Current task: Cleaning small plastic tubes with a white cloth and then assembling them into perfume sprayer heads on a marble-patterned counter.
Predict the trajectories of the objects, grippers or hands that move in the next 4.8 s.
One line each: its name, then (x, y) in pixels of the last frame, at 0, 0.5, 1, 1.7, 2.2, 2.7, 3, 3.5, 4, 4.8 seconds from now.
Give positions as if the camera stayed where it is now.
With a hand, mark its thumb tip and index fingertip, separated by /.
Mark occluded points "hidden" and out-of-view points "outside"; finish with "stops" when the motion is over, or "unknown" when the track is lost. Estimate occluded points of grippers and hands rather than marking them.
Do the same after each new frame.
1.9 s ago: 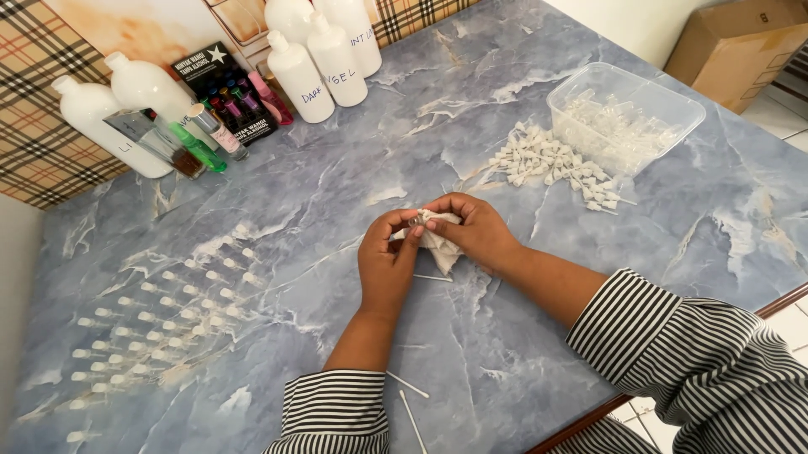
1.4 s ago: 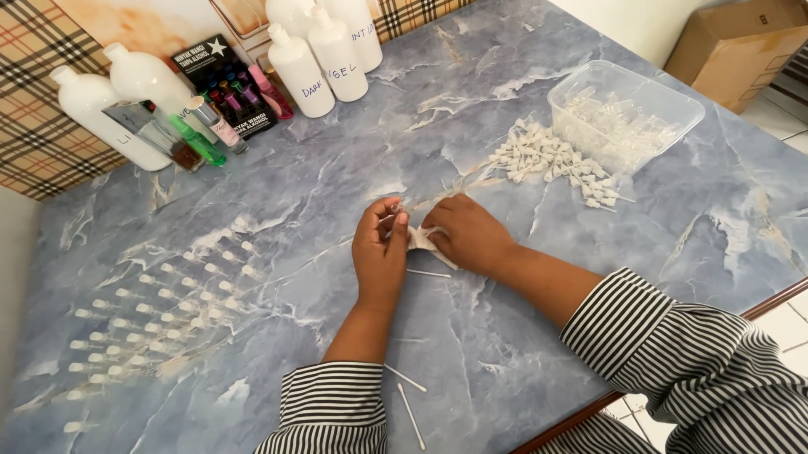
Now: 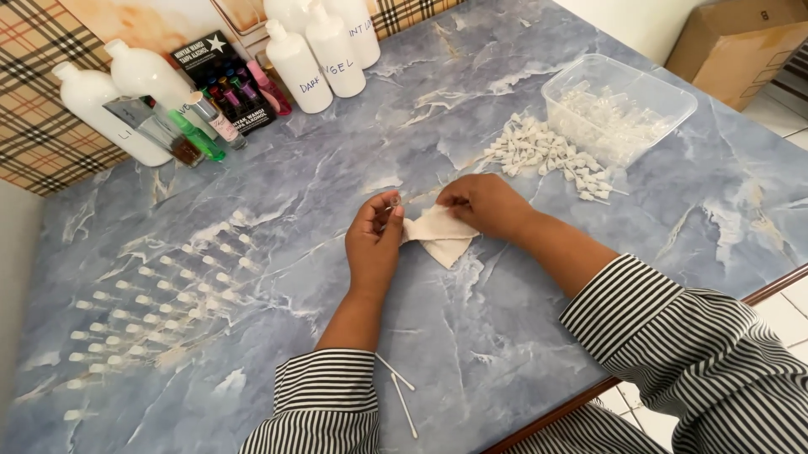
white cotton swab: (444, 211) (438, 192) (423, 207) (422, 211) (423, 212) (422, 210) (427, 214) stops
small clear plastic tube: (391, 206) (397, 209) (409, 215) stops
left hand: (398, 208)/(394, 195) (405, 211)/(399, 197) (422, 221)/(413, 204) (414, 219)/(406, 203) (416, 219)/(408, 206) stops
right hand: (450, 211)/(443, 201) (446, 191)/(438, 175) (431, 204)/(420, 199) (430, 208)/(439, 211) (433, 210)/(441, 212) (433, 203)/(442, 206) (431, 212)/(436, 216) (432, 215)/(438, 217) (437, 210)/(442, 210) (434, 218)/(439, 218)

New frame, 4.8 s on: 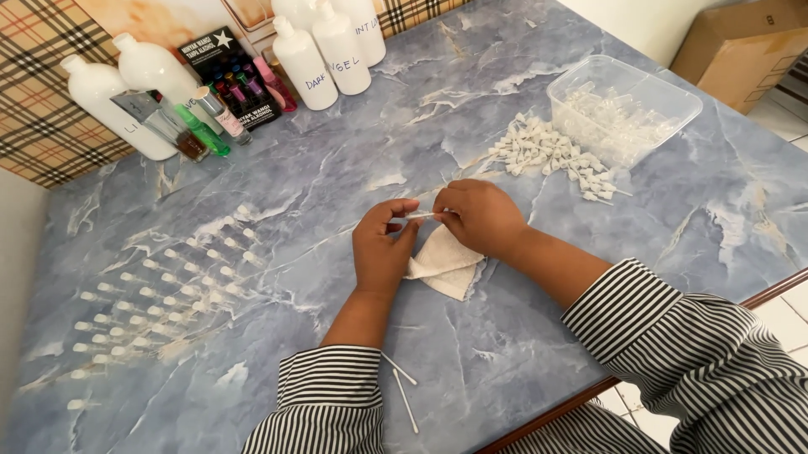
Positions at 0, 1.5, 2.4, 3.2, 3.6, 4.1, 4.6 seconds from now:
white cloth: (446, 261) (446, 261) (446, 261) (446, 261) (439, 306) (447, 307) (447, 307)
white cotton swab: (432, 214) (433, 210) (432, 213) (440, 216) (427, 289) (426, 248) (427, 249)
small clear plastic tube: (413, 216) (414, 213) (412, 216) (396, 211) (389, 206) (407, 206) (410, 212)
left hand: (421, 219)/(416, 206) (422, 220)/(416, 206) (421, 220)/(416, 205) (407, 211)/(396, 193) (400, 207)/(392, 195) (410, 213)/(404, 196) (412, 223)/(408, 199)
right hand: (439, 215)/(443, 215) (441, 210)/(449, 208) (442, 214)/(440, 209) (447, 215)/(447, 214) (436, 290)/(432, 283) (430, 230)/(415, 205) (425, 238)/(414, 219)

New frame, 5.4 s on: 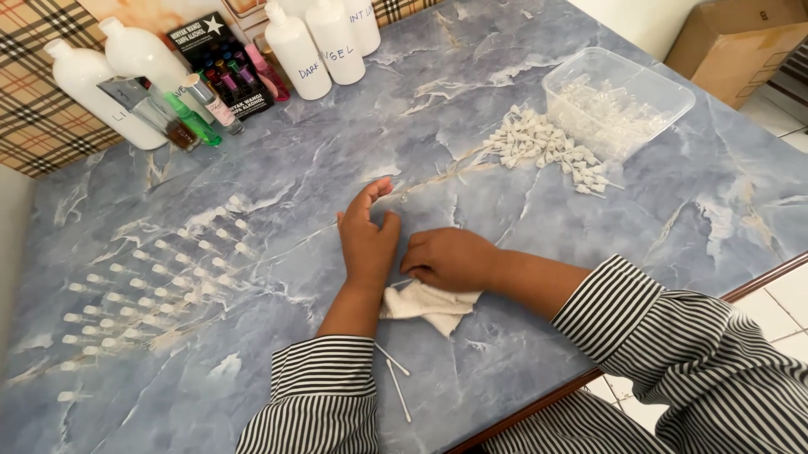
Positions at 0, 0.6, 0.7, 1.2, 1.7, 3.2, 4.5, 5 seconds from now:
white perfume sprayer head: hidden hidden hidden (503, 157) (506, 155) (400, 232) (391, 238) (383, 234)
left hand: (388, 215)/(388, 181) (473, 164)/(476, 133) (501, 163)/(508, 140) (510, 164)/(504, 145) (506, 160)/(504, 143) (402, 244)/(401, 228) (405, 244)/(393, 225) (390, 236)/(391, 220)
right hand: (411, 275)/(408, 271) (538, 128)/(536, 121) (541, 138)/(538, 133) (514, 162)/(514, 158) (518, 158)/(517, 150) (402, 226)/(401, 225) (405, 234)/(402, 237) (401, 243)/(399, 244)

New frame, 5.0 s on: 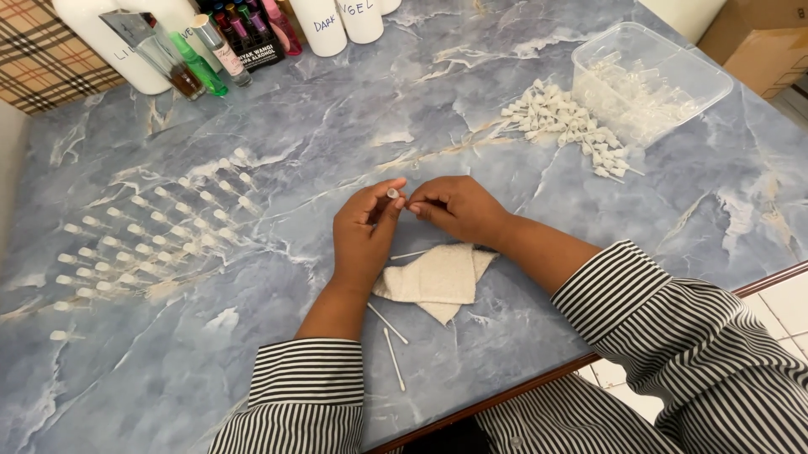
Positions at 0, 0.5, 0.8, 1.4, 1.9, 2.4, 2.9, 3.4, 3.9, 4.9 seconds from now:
white cloth: (437, 277) (437, 277) (437, 277) (437, 277) (437, 277) (437, 277) (438, 280) (453, 224) (442, 201) (432, 216)
white perfume sprayer head: (393, 194) (406, 201) (407, 204) (411, 201) (415, 194) (399, 187) (391, 187) (385, 185) (399, 194) (414, 197)
left hand: (400, 197)/(403, 180) (404, 204)/(405, 186) (407, 205)/(406, 188) (408, 207)/(407, 187) (407, 204)/(405, 185) (390, 199)/(387, 172) (388, 194)/(394, 175) (387, 194)/(391, 173) (405, 201)/(401, 184) (418, 210)/(415, 186)
right hand: (410, 207)/(407, 208) (412, 204)/(407, 193) (410, 209)/(405, 197) (413, 206)/(408, 194) (419, 195)/(415, 184) (415, 211)/(411, 193) (438, 258)/(440, 249) (455, 192)/(456, 197) (433, 168)/(438, 173) (422, 182)/(425, 185)

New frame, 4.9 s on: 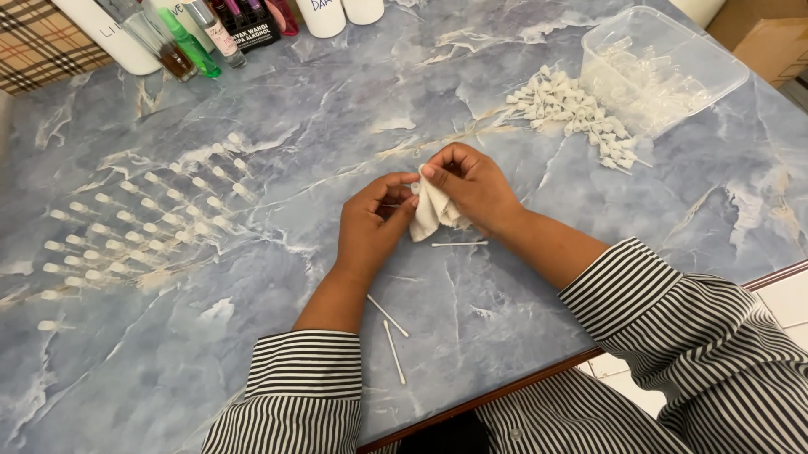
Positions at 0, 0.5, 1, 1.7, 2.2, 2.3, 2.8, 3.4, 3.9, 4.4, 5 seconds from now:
white cloth: (433, 207) (419, 212) (430, 208) (429, 219) (415, 266) stops
white cotton swab: (460, 243) (460, 243) (460, 243) (460, 243) (460, 243) (460, 243) (442, 208) (429, 185) (430, 183) (432, 227) (432, 227)
white perfume sprayer head: (414, 187) (400, 189) (410, 189) (376, 174) (385, 173) (390, 174) (401, 180) (411, 190) (409, 189) (406, 182) (417, 122)
left hand: (418, 200)/(416, 176) (409, 195)/(398, 184) (412, 193)/(406, 179) (376, 175)/(377, 168) (383, 179)/(389, 162) (389, 179)/(395, 163) (399, 183)/(404, 166) (412, 197)/(411, 176) (410, 194)/(410, 175) (404, 190)/(397, 167) (417, 158)/(407, 125)
right hand: (423, 172)/(426, 174) (411, 188)/(402, 170) (418, 185)/(412, 171) (414, 196)/(406, 182) (421, 221)/(422, 212) (445, 235)/(447, 222) (458, 208)/(462, 208) (435, 184)/(441, 180) (436, 180)/(441, 178) (421, 202)/(416, 184) (421, 118)/(419, 109)

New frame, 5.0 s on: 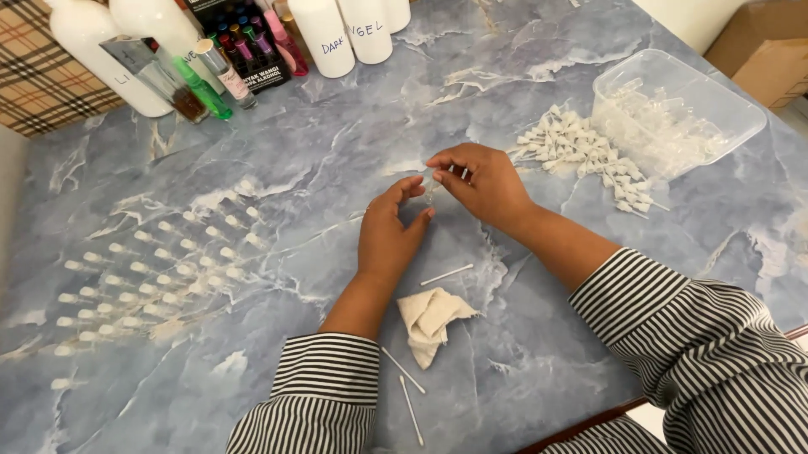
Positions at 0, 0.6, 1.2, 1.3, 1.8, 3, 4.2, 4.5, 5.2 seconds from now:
small clear plastic tube: (428, 202) (423, 200) (421, 201) (419, 200) (415, 195) (419, 185) (426, 188) (424, 187) (351, 218)
white perfume sprayer head: (431, 177) (424, 190) (422, 192) (421, 191) (414, 188) (418, 172) (426, 171) (422, 167) (361, 209)
left hand: (431, 211)/(421, 179) (430, 211)/(424, 182) (428, 211)/(424, 182) (424, 207)/(421, 177) (423, 196)/(404, 163) (419, 196)/(396, 158) (417, 189)/(416, 161) (421, 193)/(417, 170) (347, 226)/(337, 207)
right hand: (435, 173)/(433, 164) (427, 193)/(424, 190) (424, 199)/(423, 195) (426, 197)/(423, 191) (425, 202)/(426, 192) (425, 188)/(426, 162) (424, 202)/(424, 159) (425, 199)/(421, 155) (361, 220)/(359, 202)

